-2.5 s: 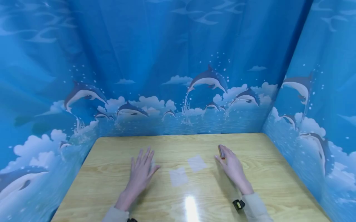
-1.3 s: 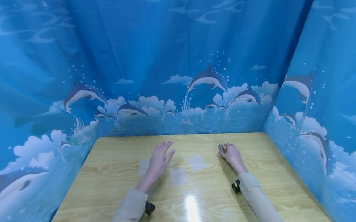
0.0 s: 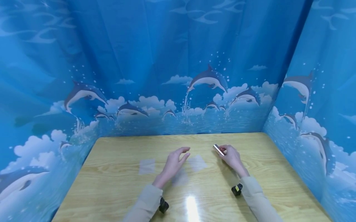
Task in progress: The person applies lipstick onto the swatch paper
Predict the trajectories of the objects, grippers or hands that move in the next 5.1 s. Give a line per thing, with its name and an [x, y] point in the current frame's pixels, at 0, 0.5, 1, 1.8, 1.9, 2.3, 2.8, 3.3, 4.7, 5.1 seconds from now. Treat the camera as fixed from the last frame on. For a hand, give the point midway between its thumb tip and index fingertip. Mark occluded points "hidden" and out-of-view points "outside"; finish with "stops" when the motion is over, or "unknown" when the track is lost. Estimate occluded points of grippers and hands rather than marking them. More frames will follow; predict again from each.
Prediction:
rose-gold lipstick tube: [221, 153] [217, 153] [208, 161] [203, 161] [202, 162] [197, 163] [193, 169] [191, 171] [199, 166] [199, 164]
rose-gold lipstick cap: [216, 147] [211, 148] [199, 158] [193, 160] [192, 161] [187, 162] [183, 168] [181, 170] [169, 166] [166, 164]
left hand: [189, 151] [196, 152] [200, 157] [195, 160] [193, 161] [188, 163] [184, 170] [183, 172] [172, 166] [170, 165]
right hand: [220, 152] [215, 152] [205, 161] [198, 161] [197, 163] [191, 164] [187, 170] [186, 172] [196, 166] [197, 165]

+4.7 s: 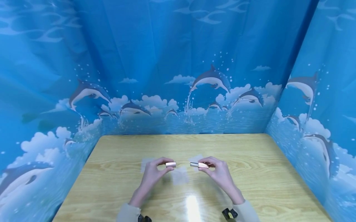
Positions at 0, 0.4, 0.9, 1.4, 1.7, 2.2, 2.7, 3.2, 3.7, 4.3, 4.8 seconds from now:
rose-gold lipstick tube: [200, 165] [201, 164] [200, 164] [201, 164] [200, 165] [199, 165] [200, 165] [199, 166] [200, 166] [197, 164] [192, 163]
rose-gold lipstick cap: [171, 165] [168, 163] [165, 164] [162, 167] [160, 168] [158, 169] [154, 178] [154, 182] stops
left hand: [174, 165] [171, 164] [168, 165] [163, 168] [160, 168] [156, 167] [155, 172] [156, 177] [155, 175] [157, 165] [171, 159]

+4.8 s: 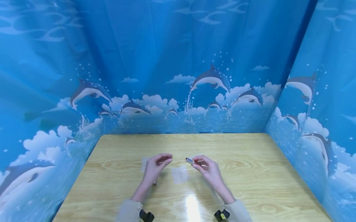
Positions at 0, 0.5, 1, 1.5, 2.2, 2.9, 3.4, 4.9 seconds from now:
left hand: [171, 158] [184, 158] [186, 158] [187, 157] stops

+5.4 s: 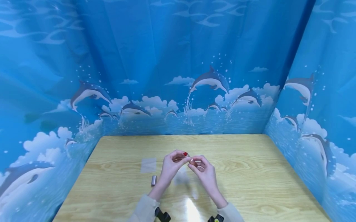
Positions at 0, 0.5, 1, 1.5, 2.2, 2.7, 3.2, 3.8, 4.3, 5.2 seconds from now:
rose-gold lipstick tube: [190, 160] [191, 159] [199, 154] [203, 154] [204, 156] [205, 156] [204, 158] [201, 160] [197, 163] [190, 172]
white square swatch paper: [181, 176] [181, 176] [181, 176] [181, 176] [181, 176] [180, 176] [183, 179] [188, 182] stops
left hand: [188, 157] [188, 157] [182, 157] [177, 168] [174, 181] [174, 184] [178, 187] [183, 190] stops
right hand: [189, 162] [191, 161] [200, 155] [204, 155] [205, 156] [206, 155] [204, 156] [200, 159] [195, 160] [186, 169]

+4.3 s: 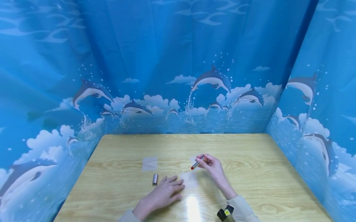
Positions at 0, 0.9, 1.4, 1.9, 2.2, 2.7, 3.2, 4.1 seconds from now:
rose-gold lipstick tube: [198, 162] [192, 171] [190, 172] [188, 172] [188, 172] [190, 171] [194, 171] [198, 168]
right hand: [196, 159] [188, 168] [185, 169] [183, 170] [184, 171] [185, 171] [189, 170] [195, 166]

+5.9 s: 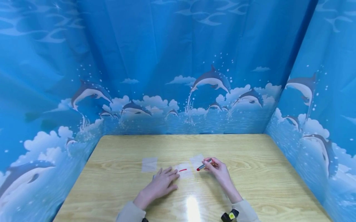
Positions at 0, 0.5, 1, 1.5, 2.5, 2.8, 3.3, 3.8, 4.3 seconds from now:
rose-gold lipstick tube: [204, 165] [206, 165] [206, 165] [208, 165] [214, 165] [213, 164] [211, 165] [210, 166] [207, 167]
white square swatch paper: [184, 171] [182, 165] [181, 160] stops
white square swatch paper: [197, 162] [197, 162] [197, 162] [197, 162] [199, 163] [199, 165] [198, 173] [198, 176] [197, 177]
left hand: [178, 182] [176, 174] [175, 169] [180, 168] [198, 174] [198, 177] [195, 184] [193, 187] [191, 187]
right hand: [204, 162] [205, 162] [206, 161] [208, 161] [214, 161] [214, 161] [211, 161] [209, 162] [205, 164]

